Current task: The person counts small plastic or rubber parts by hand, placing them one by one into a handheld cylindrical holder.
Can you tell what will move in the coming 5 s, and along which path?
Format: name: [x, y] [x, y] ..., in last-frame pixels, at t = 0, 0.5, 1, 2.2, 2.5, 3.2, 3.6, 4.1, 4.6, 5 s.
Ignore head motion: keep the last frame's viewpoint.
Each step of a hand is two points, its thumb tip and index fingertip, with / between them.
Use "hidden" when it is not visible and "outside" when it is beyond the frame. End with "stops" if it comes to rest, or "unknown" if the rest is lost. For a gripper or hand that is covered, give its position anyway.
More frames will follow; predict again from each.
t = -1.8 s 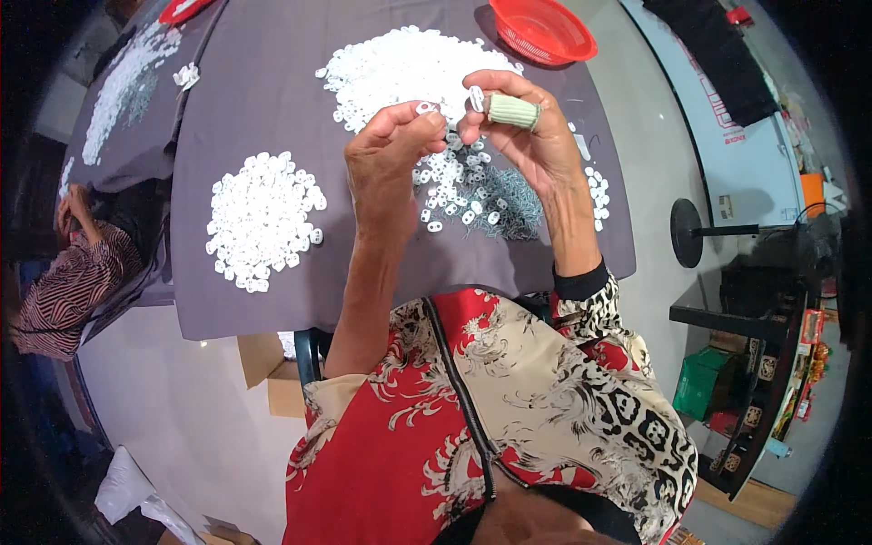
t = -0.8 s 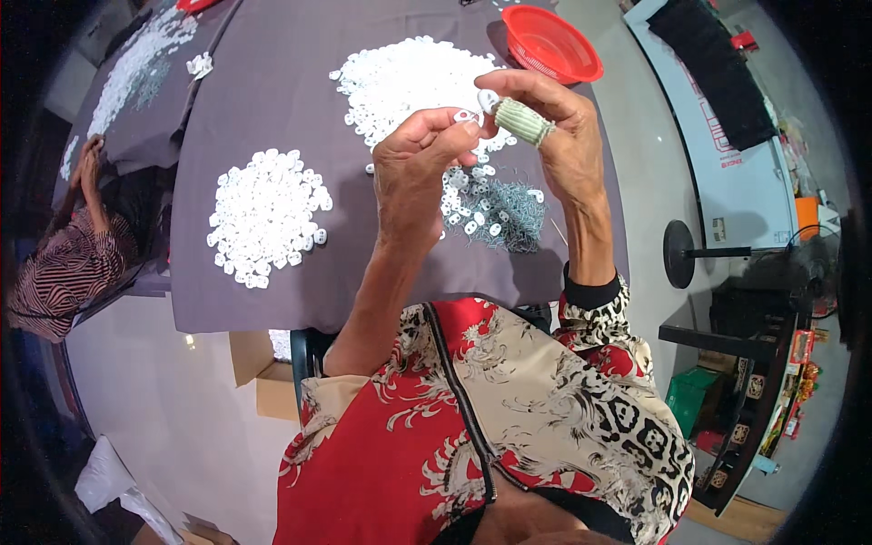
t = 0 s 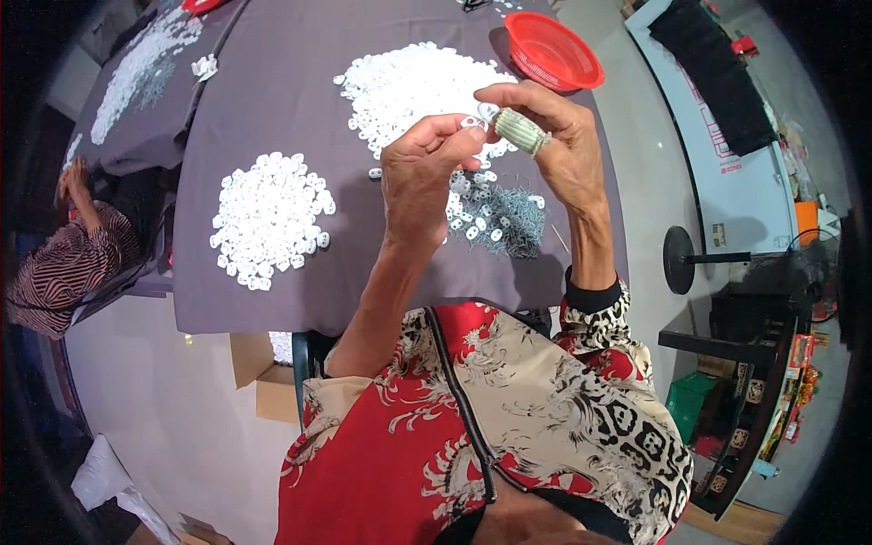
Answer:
white oval plastic part: [488, 112] [486, 116] [491, 122] [488, 132] [488, 133] [489, 137] [488, 137] hidden hidden hidden
right hand: [497, 124]/[484, 98] [508, 126]/[483, 103] [517, 132]/[490, 106] [515, 155]/[492, 117] [513, 154]/[493, 120] [500, 150]/[490, 124] [503, 150]/[491, 128] [496, 151]/[488, 129] [510, 155]/[488, 128] [506, 151]/[487, 126]

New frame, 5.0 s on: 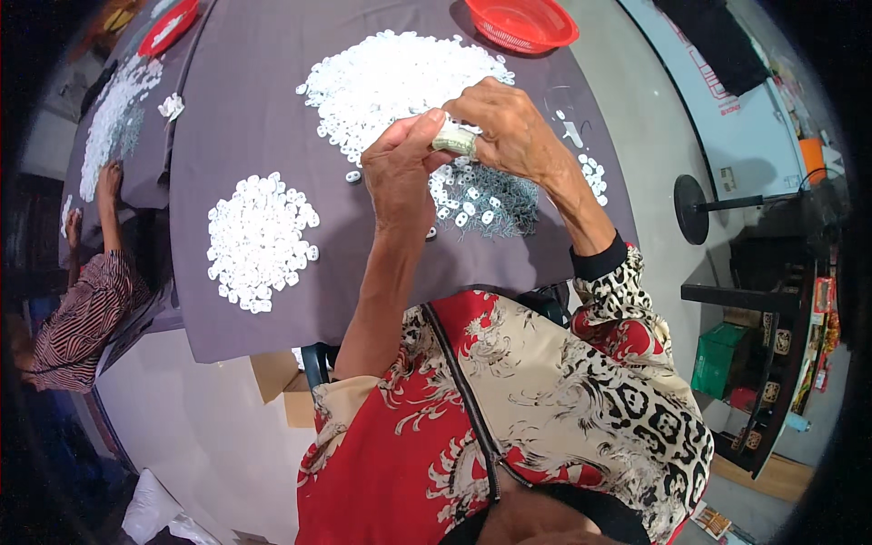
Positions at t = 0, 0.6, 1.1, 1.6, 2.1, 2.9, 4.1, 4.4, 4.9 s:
white oval plastic part: hidden hidden hidden hidden hidden [427, 180] [412, 138] [428, 135] [433, 132]
left hand: [433, 114]/[443, 115] [305, 165]/[308, 164] [258, 234]/[247, 230] [396, 203]/[396, 201] [415, 184]/[425, 190] [426, 192]/[432, 196] [407, 145]/[405, 128] [414, 132]/[414, 123] [426, 134]/[425, 116]
right hand: [476, 132]/[449, 110] [449, 179]/[437, 172] [451, 196]/[428, 193] [427, 187]/[422, 184] [435, 184]/[427, 184] [446, 181]/[440, 178] [435, 137]/[429, 133] [443, 132]/[439, 125] [455, 124]/[452, 121]

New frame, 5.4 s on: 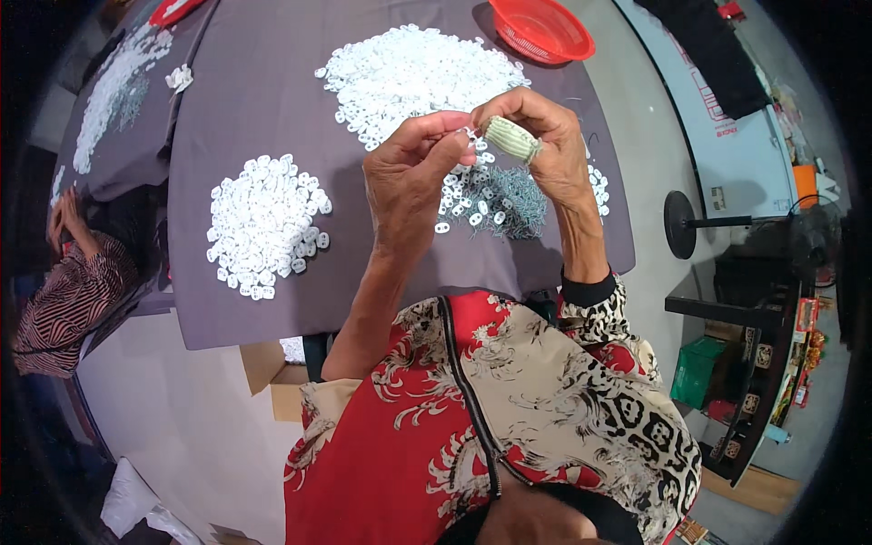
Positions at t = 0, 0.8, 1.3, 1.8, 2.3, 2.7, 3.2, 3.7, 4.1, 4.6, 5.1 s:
white oval plastic part: [470, 135] [470, 136] [473, 136] [474, 139] [466, 131] [436, 124] [401, 116] [459, 114] [461, 98] [470, 108] [464, 111]
white oval plastic part: hidden hidden hidden hidden hidden hidden hidden [489, 115] [483, 97] stops
left hand: [463, 139]/[464, 117] [475, 142]/[469, 118] [474, 144]/[472, 132] [478, 142]/[479, 136] [462, 135]/[472, 133] [432, 130]/[439, 125] [397, 119]/[402, 116] [457, 119]/[462, 115] [463, 100]/[469, 97] [461, 108]/[469, 103] [464, 114]/[466, 107]
right hand: [489, 134]/[487, 127] [492, 139]/[488, 131] [495, 135]/[490, 129] [502, 139]/[489, 127] [486, 130]/[479, 123] [470, 129]/[459, 118] [460, 226]/[451, 220] [505, 119]/[487, 106] [497, 114]/[486, 84] [501, 112]/[483, 99] [500, 105]/[486, 84]

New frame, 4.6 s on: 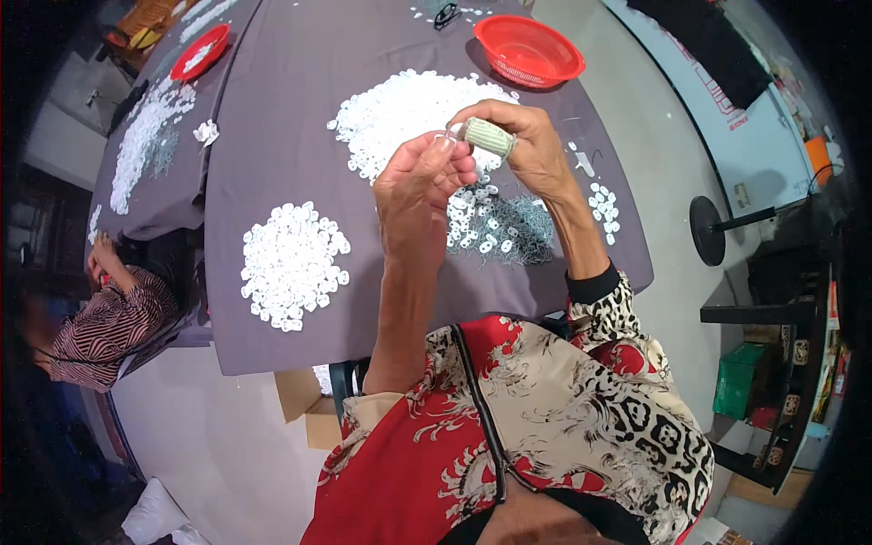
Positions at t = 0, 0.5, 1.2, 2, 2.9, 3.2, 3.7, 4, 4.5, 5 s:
white oval plastic part: [458, 129] [458, 129] [461, 130] [466, 147] [448, 127] [447, 127] [446, 135] [451, 140] [453, 147] [453, 147]
left hand: [434, 138]/[445, 134] [438, 143]/[444, 138] [447, 143]/[452, 136] [450, 153]/[452, 146] [442, 148]/[446, 143] [441, 145]/[447, 140] [446, 146]/[443, 137] [438, 142]/[443, 141] [435, 141]/[444, 141] [429, 138]/[443, 142]
right hand: [472, 137]/[455, 128] [471, 131]/[457, 115] [469, 134]/[463, 121] [478, 146]/[473, 146] [469, 128]/[463, 125] [465, 130]/[461, 128] [461, 138]/[458, 136] [463, 140]/[462, 137] [479, 155]/[450, 120] [483, 157]/[450, 130]

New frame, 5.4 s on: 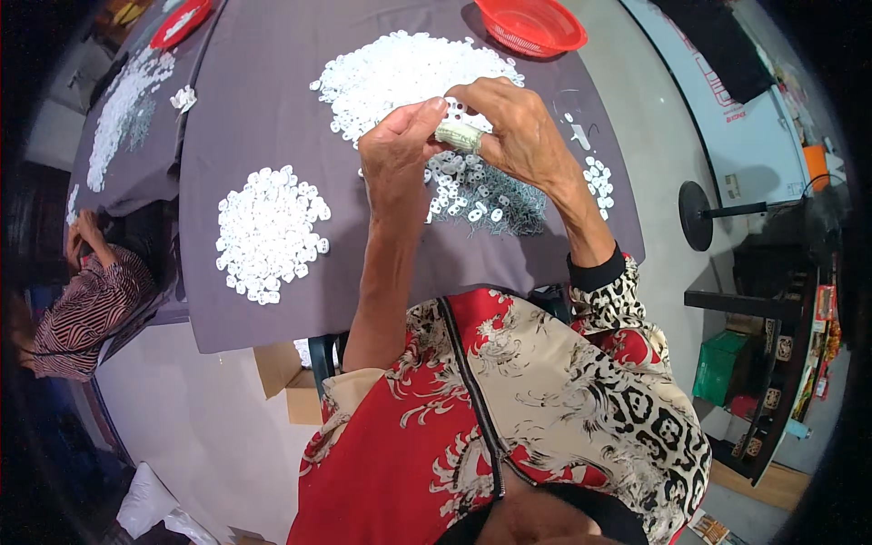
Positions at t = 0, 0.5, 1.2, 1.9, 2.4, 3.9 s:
white oval plastic part: [451, 108] [454, 114] [449, 124] [382, 148] hidden hidden
white oval plastic part: [458, 110] [457, 116] [453, 128] [385, 148] hidden hidden
left hand: [436, 101]/[446, 104] [438, 107]/[446, 107] [438, 121]/[446, 124] [369, 146]/[377, 146] [291, 217]/[283, 215] [405, 176]/[405, 172]
right hand: [477, 122]/[455, 93] [467, 127]/[457, 106] [469, 136]/[454, 119] [449, 145]/[445, 125] [487, 195]/[483, 189] [444, 217]/[441, 215]

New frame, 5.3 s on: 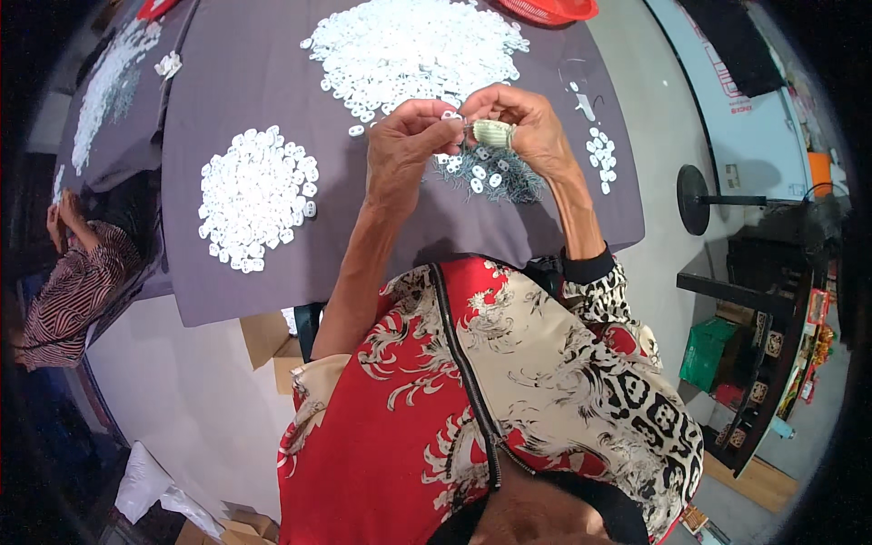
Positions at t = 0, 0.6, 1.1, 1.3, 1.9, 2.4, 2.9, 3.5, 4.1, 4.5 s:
white oval plastic part: [451, 119] [445, 92] [443, 97] [444, 102] [447, 113] [442, 115] [437, 102] [476, 66] [487, 72] [483, 72]
small metal wire spring: [467, 124] [467, 102] [463, 108] [461, 113] [466, 115] [457, 122] [455, 113] [495, 59] [498, 65] [495, 68]
left hand: [456, 121]/[454, 114] [449, 94]/[449, 87] [452, 103]/[447, 92] [453, 110]/[449, 96] [455, 115]/[452, 107] [446, 119]/[442, 112] [446, 106]/[441, 97] [477, 71]/[475, 56] [489, 80]/[483, 60] [488, 83]/[477, 57]
right hand: [473, 130]/[466, 116] [479, 107]/[472, 93] [477, 106]/[470, 109] [475, 110]/[472, 121] [470, 114]/[468, 128] [469, 123]/[466, 123] [477, 118]/[464, 106] [522, 65]/[506, 52] [518, 67]/[510, 61] [515, 69]/[506, 60]

